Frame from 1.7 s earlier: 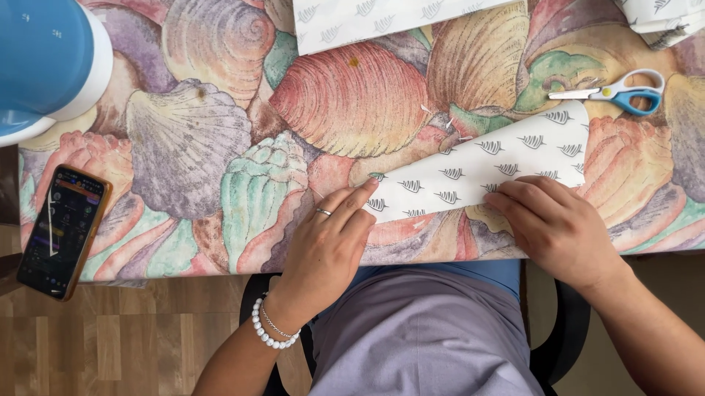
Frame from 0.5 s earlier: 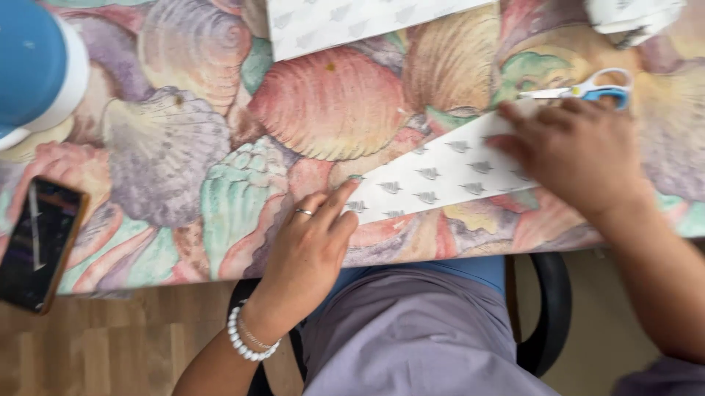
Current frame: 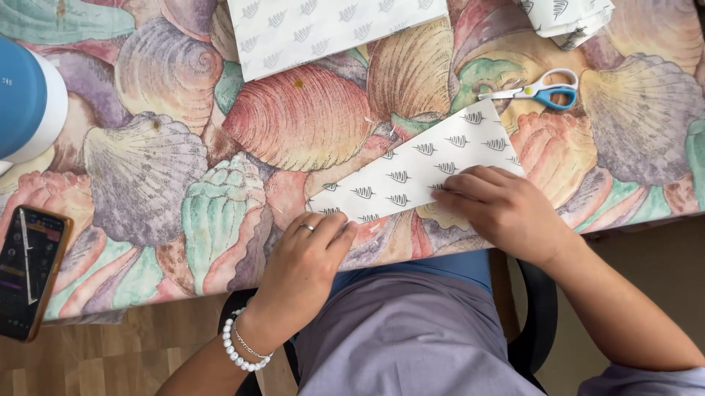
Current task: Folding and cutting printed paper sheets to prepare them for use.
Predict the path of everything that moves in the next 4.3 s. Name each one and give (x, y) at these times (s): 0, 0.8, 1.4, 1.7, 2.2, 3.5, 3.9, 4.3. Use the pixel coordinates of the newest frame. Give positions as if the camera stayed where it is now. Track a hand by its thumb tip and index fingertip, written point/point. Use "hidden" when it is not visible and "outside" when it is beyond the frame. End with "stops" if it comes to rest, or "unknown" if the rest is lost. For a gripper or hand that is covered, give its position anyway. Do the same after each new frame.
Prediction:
folded leaf-print paper wrapper: (424, 171) (434, 155) (421, 173) (425, 170) (439, 158) (431, 147) (437, 162) (446, 161)
left hand: (339, 239)/(354, 227) (347, 241)/(341, 234) (341, 234)/(364, 211) (340, 229)/(363, 210) (342, 235)/(366, 213) (358, 234)/(367, 208) (360, 223)/(365, 206) (382, 181)/(379, 146)
right hand: (459, 197)/(436, 193) (367, 217)/(349, 170) (507, 152)/(501, 130) (504, 183)/(484, 189) (391, 214)/(373, 175) (399, 191)/(380, 157) (486, 132)/(475, 110) (497, 162)/(498, 112)

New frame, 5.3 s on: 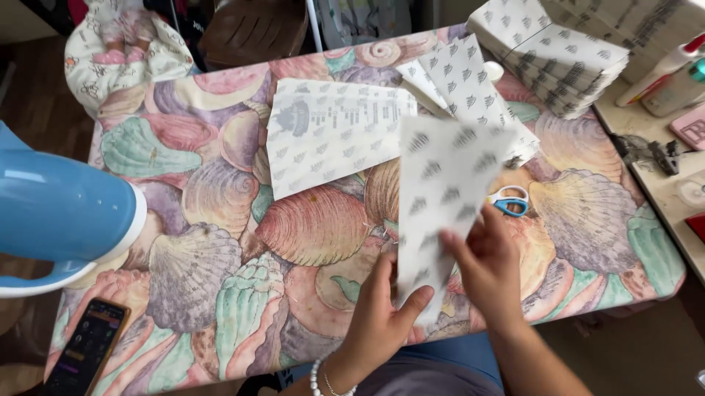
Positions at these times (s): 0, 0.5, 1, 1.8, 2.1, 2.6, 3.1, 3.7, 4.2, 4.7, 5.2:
folded leaf-print paper wrapper: (441, 198) (509, 12) (506, 18) (506, 18) (506, 18) (506, 18) (506, 18) (506, 18) (506, 18) (506, 18) hidden
printed white paper sheets with logo: (334, 132) (334, 132) (336, 125) (323, 133) (326, 137) (321, 132) (317, 126) (379, 260) (407, 307) (419, 295) (419, 293)
blue and white scissors: (498, 199) (498, 199) (498, 199) (498, 199) (498, 199) (498, 199) (498, 199) (498, 199) (498, 199) (492, 202) (482, 201)
left hand: (430, 289)/(414, 260) (274, 242)/(235, 200) (274, 191)/(280, 166) (306, 176)/(309, 171) (296, 165)/(303, 171) (301, 151)/(298, 149) (289, 164)/(272, 144) (297, 272)/(288, 267) (341, 262)/(340, 263) (351, 234)/(352, 238) (350, 235)/(357, 231)
right hand: (444, 232)/(460, 204) (476, 71)/(512, 35) (338, 169)/(331, 168) (348, 154)/(347, 129) (349, 147)/(345, 138) (349, 150)/(344, 138) (350, 146)/(342, 125) (416, 259)/(417, 224) (413, 247)/(411, 224) (515, 201)/(492, 190) (499, 205)/(487, 196)

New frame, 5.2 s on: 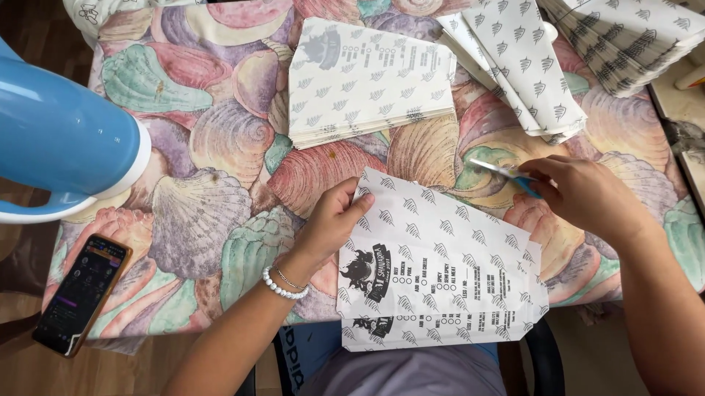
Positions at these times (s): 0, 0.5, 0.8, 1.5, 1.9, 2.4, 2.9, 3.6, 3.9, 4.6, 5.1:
blue and white scissors: (515, 177) (500, 193) (479, 205) (445, 204) (440, 204) (438, 202) (439, 203) (438, 203) (437, 203) (441, 202) (449, 193)
left hand: (374, 197)/(381, 194) (372, 198)/(378, 199) (383, 215)/(369, 212) (382, 213)/(390, 209) (380, 206)/(381, 214) (378, 206)/(387, 205) (378, 206)/(387, 208) (379, 206)/(385, 210) (379, 206)/(388, 207) (381, 209)/(386, 216) (382, 211)/(392, 209)
right hand: (536, 183)/(524, 172) (515, 200)/(495, 177) (500, 220)/(473, 193) (470, 212)/(439, 197) (465, 215)/(436, 198) (463, 211)/(436, 197) (464, 212)/(436, 197) (462, 210)/(435, 197) (462, 210)/(436, 196) (463, 208)/(437, 196) (476, 202)/(447, 189)

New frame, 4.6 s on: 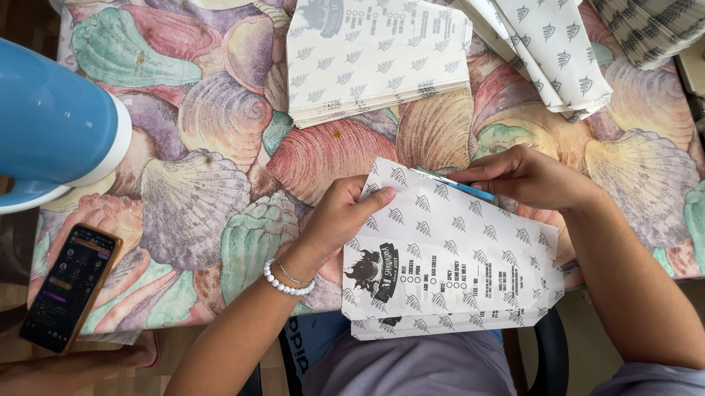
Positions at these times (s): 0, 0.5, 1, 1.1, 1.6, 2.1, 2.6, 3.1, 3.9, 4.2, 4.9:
blue and white scissors: (455, 185) (465, 175) (469, 195) (469, 195) (461, 193) (459, 192) (453, 196) stops
left hand: (394, 193)/(398, 200) (394, 195)/(404, 193) (395, 195)/(405, 195) (395, 195)/(403, 198) (395, 196)/(399, 202) (396, 195)/(401, 201) (408, 200)/(399, 196) (403, 188)/(358, 203) (405, 191)/(360, 206) stops
right hand: (479, 190)/(451, 179) (494, 185)/(462, 171) (494, 205)/(460, 189) (493, 206)/(458, 189) (484, 200)/(451, 187) (481, 202)/(448, 189) (474, 206)/(441, 191) stops

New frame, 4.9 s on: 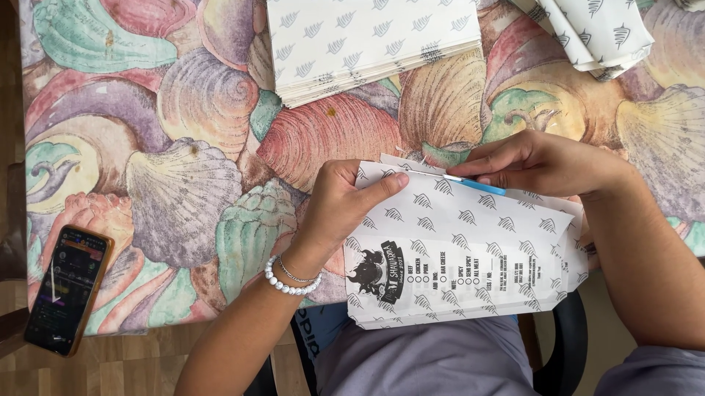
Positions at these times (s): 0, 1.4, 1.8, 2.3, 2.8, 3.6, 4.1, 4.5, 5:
blue and white scissors: (460, 180) (461, 182) (460, 184) (458, 182) (458, 182) (458, 182) (462, 174) (598, 134) (605, 134)
left hand: (404, 179)/(357, 199) (405, 178)/(407, 179) (405, 179)/(402, 189) (404, 179)/(402, 188) (404, 178)/(404, 185) (405, 180)/(410, 175) (406, 182)/(391, 199) (402, 181)/(401, 177) (401, 183)/(394, 164)
right hand: (488, 185)/(449, 176) (490, 191)/(448, 178) (489, 192)/(448, 179) (486, 190)/(447, 179) (487, 188)/(449, 179) (483, 185)/(445, 178) (488, 178)/(450, 171) (618, 148)/(611, 136) (509, 286)/(526, 243)

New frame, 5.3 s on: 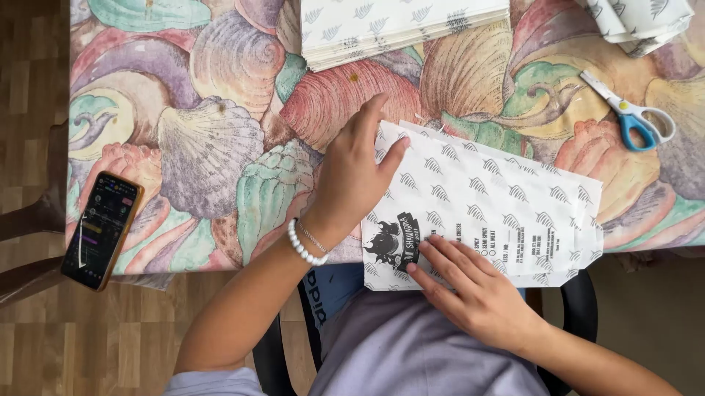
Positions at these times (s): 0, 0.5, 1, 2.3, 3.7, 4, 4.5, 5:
printed white paper sheets with logo: (476, 211) (455, 199) (461, 120) (473, 98) (468, 110) stops
left hand: (405, 139)/(388, 97) (420, 229)/(425, 204) (373, 130)/(374, 101) (349, 93)/(354, 70) (365, 110)/(357, 97) (352, 114)/(354, 103) (371, 127)/(346, 97) (375, 129)/(356, 115)
right hand: (430, 292)/(411, 266) (511, 232)/(486, 216) (592, 197)/(665, 52) (550, 143)/(611, 73) (538, 133)/(605, 68) (548, 143)/(626, 68) (533, 144)/(580, 87) (536, 143)/(583, 85)

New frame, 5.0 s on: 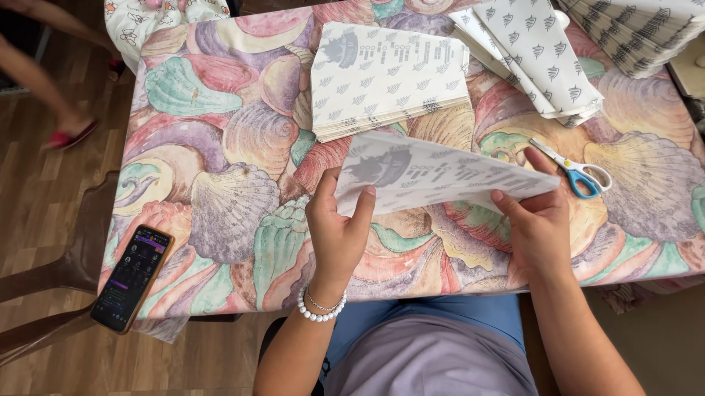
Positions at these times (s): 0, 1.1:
right hand: (495, 194)/(526, 151) (498, 183)/(512, 167)

